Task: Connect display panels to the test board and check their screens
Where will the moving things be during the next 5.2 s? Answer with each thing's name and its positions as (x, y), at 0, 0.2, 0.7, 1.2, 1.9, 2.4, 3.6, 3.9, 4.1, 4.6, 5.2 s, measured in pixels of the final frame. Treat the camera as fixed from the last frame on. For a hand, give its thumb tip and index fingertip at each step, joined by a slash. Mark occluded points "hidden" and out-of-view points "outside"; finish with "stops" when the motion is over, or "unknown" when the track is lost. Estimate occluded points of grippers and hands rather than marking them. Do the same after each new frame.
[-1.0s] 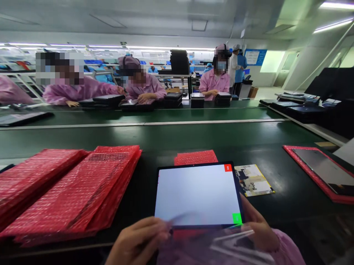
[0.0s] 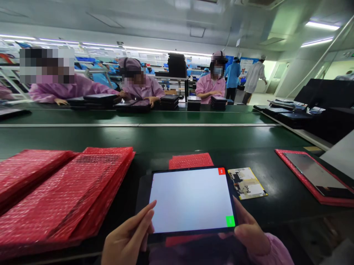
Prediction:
display panel: (191, 200) (191, 201) (189, 196) (187, 196) (187, 196) (190, 195) (199, 185) (200, 184) (201, 186) stops
orange flex cable: hidden hidden hidden (223, 180) (223, 180) hidden (208, 176) (207, 175) (207, 176) (205, 169) (207, 170)
blue pen-shaped tool: hidden hidden hidden hidden hidden hidden hidden hidden hidden (225, 186) (257, 213)
left hand: (154, 214)/(154, 202) (155, 212)/(155, 203) (158, 201)/(153, 186) (159, 198)/(155, 186) (159, 197)/(154, 186) (160, 198)/(151, 185) (196, 193)/(196, 173) (196, 194)/(199, 173) (196, 193)/(198, 173) (189, 175)/(189, 163) (190, 175)/(190, 166)
right hand: (236, 237)/(228, 196) (236, 238)/(226, 196) (228, 215)/(228, 187) (215, 200)/(206, 199) (244, 175)/(237, 171) (222, 188)/(220, 178) (199, 225)/(196, 213) (197, 227)/(196, 214) (200, 218)/(198, 207) (228, 191)/(226, 177) (246, 201)/(238, 202)

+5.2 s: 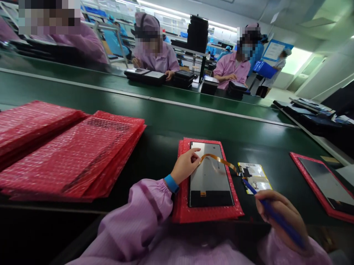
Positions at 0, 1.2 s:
blue pen-shaped tool: (274, 213) (234, 192)
right hand: (262, 199)/(253, 198) (217, 180)/(223, 196)

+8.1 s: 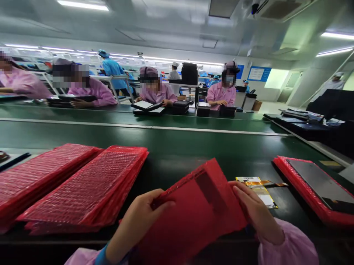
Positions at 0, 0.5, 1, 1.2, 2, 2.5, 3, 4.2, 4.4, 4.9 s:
orange flex cable: (268, 183) (268, 183) (268, 183) (268, 183) (250, 183) (205, 187) (200, 193) (203, 183) stops
red bubble-wrap bag: (191, 213) (211, 222) (193, 206) (185, 207) (184, 195) stops
display panel: (191, 211) (212, 220) (247, 175) (210, 194) (204, 195) stops
left hand: (175, 203)/(167, 209) (182, 215)/(174, 212) (178, 201)/(181, 198) (187, 200)/(190, 202) (190, 205)/(191, 202) (196, 215)/(202, 213) (202, 223)/(196, 204) (199, 239)/(197, 237) (200, 238)/(201, 233) (199, 240)/(203, 232)

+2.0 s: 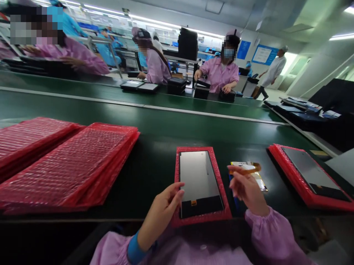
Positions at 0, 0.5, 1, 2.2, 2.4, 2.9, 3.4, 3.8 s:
orange flex cable: (250, 170) (203, 174) (196, 180) (199, 168) stops
left hand: (183, 188)/(185, 185) (189, 199)/(196, 195) (195, 205)/(189, 187) (191, 217)/(189, 216) (192, 217)/(193, 212) (191, 218)/(195, 211) (191, 217)/(197, 204) (191, 215)/(191, 200)
right hand: (232, 173)/(227, 170) (199, 205)/(191, 197) (195, 199)/(197, 205) (195, 197)/(195, 198) stops

